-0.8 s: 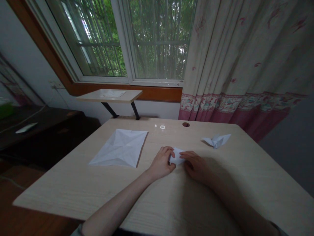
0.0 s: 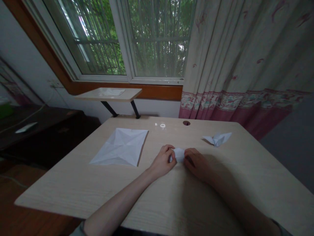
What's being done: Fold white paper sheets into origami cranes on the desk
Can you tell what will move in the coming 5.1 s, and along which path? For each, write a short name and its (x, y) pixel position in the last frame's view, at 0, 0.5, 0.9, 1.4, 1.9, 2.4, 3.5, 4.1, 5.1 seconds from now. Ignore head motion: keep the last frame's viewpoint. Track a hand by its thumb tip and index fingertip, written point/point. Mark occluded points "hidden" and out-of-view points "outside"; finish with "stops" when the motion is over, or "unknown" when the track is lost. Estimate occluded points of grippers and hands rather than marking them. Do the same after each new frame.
left hand: (173, 160)/(175, 160) (176, 158)/(174, 161) (176, 158)/(176, 157) (173, 157)/(177, 158) (174, 157)/(179, 158) (177, 160)/(178, 158) (179, 161)/(176, 154) (174, 156)/(178, 155) (176, 166)/(181, 156)
right hand: (187, 159)/(185, 159) (187, 157)/(185, 158) (186, 156)/(185, 158) (191, 157)/(187, 158) (194, 158)/(184, 153) (191, 160)/(181, 153) (188, 160)/(181, 155) (191, 159)/(182, 157) (191, 158)/(184, 156)

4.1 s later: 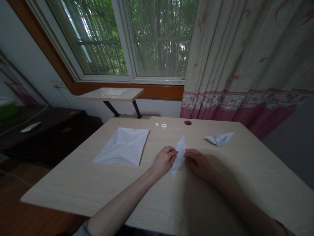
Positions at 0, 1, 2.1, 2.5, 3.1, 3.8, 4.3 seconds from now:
left hand: (176, 156)/(180, 154) (178, 166)/(183, 155) (173, 160)/(182, 156) (177, 158)/(181, 153) (180, 158)/(182, 155) (176, 159)/(182, 154) (177, 159)/(183, 158)

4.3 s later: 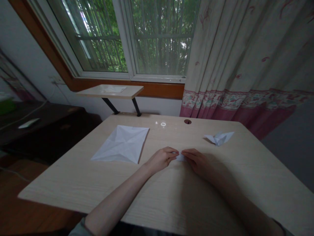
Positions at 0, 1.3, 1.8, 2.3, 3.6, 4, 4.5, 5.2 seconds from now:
left hand: (176, 157)/(182, 156) (178, 156)/(180, 158) (177, 154)/(180, 155) (177, 152)/(177, 152) (177, 154)/(177, 153) (176, 158)/(176, 157) (180, 161)/(176, 158) (179, 161)/(180, 155)

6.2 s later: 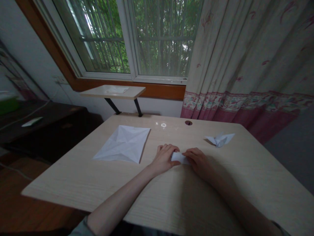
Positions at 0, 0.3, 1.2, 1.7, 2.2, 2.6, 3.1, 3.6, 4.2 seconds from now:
left hand: (179, 163)/(179, 153) (179, 160)/(179, 154) (175, 156)/(180, 154) (174, 159)/(180, 153) (175, 161)/(180, 154) (177, 157)/(179, 156) (179, 157)/(179, 151) (176, 157)/(177, 143) (176, 158)/(182, 150)
right hand: (191, 158)/(182, 156) (191, 159)/(182, 156) (190, 160)/(181, 155) (189, 161)/(181, 153) (189, 161)/(181, 153) (189, 160)/(182, 153) (187, 160)/(183, 154) (188, 157)/(183, 147) (187, 158)/(180, 150)

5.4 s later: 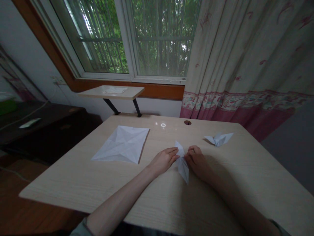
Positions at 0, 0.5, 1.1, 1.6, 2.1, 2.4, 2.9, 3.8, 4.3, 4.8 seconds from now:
partly folded white paper: (182, 160) (183, 162) (185, 154) (183, 146) (180, 149) (179, 153) (180, 163) (180, 164) (181, 159) (182, 154)
left hand: (179, 156)/(181, 151) (180, 160)/(181, 152) (176, 154)/(181, 145) (174, 155)/(181, 143) (175, 152)/(178, 147) (174, 151)/(176, 149) (175, 153)/(176, 148) (172, 161)/(180, 159) (174, 164)/(180, 160) (178, 161)/(181, 154)
right hand: (186, 155)/(186, 158) (187, 155)/(186, 160) (189, 154)/(185, 152) (192, 157)/(187, 149) (189, 159)/(181, 153) (186, 161)/(179, 157) (187, 161)/(180, 159) (188, 161)/(183, 161) (188, 164)/(182, 162) (188, 160)/(185, 155)

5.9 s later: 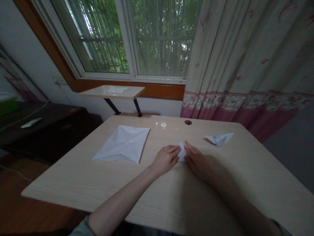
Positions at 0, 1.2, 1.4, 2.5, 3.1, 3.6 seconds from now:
left hand: (178, 158)/(182, 150) (181, 158)/(181, 151) (181, 158)/(181, 151) (181, 156)/(178, 142) (181, 155)/(178, 153) (182, 158)/(180, 156)
right hand: (187, 157)/(182, 146) (188, 153)/(187, 156) (188, 153)/(187, 159) (189, 153)/(187, 157) (188, 154)/(183, 151) (191, 155)/(185, 153)

